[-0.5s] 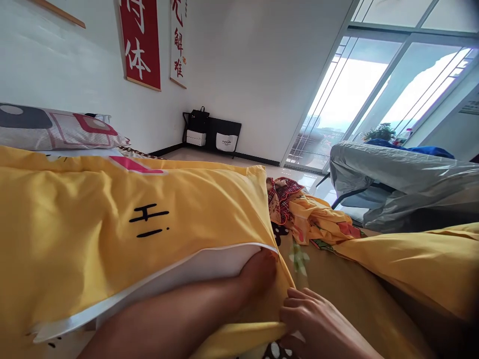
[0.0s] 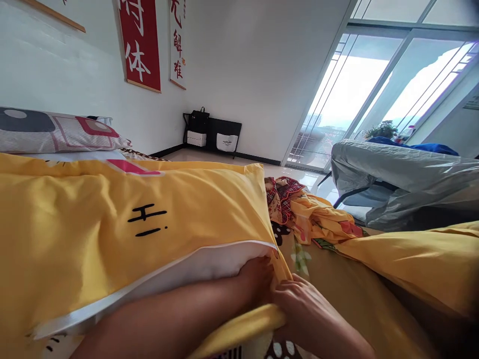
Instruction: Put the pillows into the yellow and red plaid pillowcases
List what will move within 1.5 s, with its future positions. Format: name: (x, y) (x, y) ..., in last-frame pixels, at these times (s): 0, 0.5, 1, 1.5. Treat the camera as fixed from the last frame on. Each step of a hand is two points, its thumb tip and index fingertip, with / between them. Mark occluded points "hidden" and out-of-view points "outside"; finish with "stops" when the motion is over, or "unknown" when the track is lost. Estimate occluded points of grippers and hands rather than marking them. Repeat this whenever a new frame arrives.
right hand: (275, 325)/(274, 317) (291, 294)/(283, 305) (301, 306)/(292, 321) (301, 311)/(293, 321)

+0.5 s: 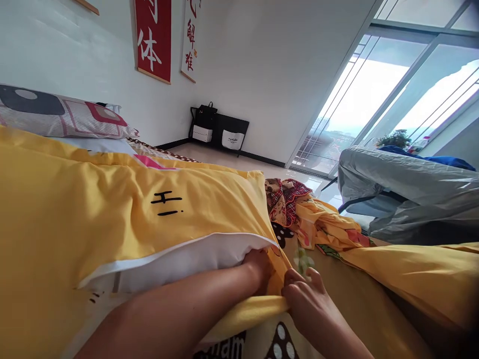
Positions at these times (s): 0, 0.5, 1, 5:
left hand: (267, 289)/(268, 272) (284, 285)/(280, 282) (283, 277)/(280, 275) unknown
right hand: (295, 298)/(285, 308) (305, 312)/(295, 325) (306, 316)/(297, 326) (294, 261)/(294, 237)

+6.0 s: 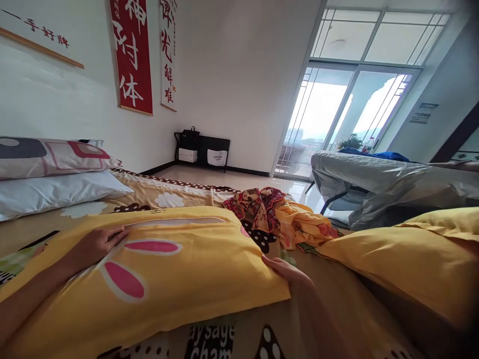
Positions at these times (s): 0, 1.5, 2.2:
pillow in yellow bunny pillowcase: (153, 269) (155, 256) (157, 252)
right hand: (261, 257)/(262, 270) (256, 259)/(259, 267) (253, 253)/(252, 261)

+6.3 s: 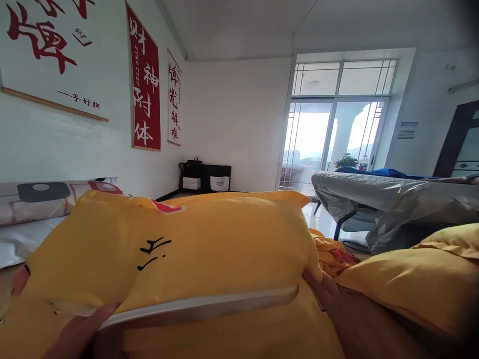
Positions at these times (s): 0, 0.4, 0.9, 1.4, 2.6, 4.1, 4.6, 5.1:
pillow in yellow bunny pillowcase: (176, 279) (213, 286) (205, 298) (143, 267) (182, 312) (156, 317) (144, 308) (117, 285)

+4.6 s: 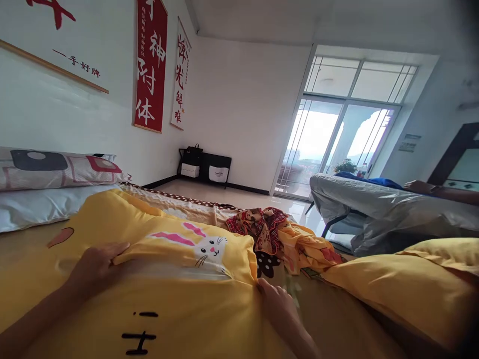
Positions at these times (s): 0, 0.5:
pillow in yellow bunny pillowcase: (146, 284) (122, 261)
left hand: (124, 257)/(123, 262) (110, 283)/(118, 278)
right hand: (266, 290)/(256, 289) (215, 272)/(214, 242)

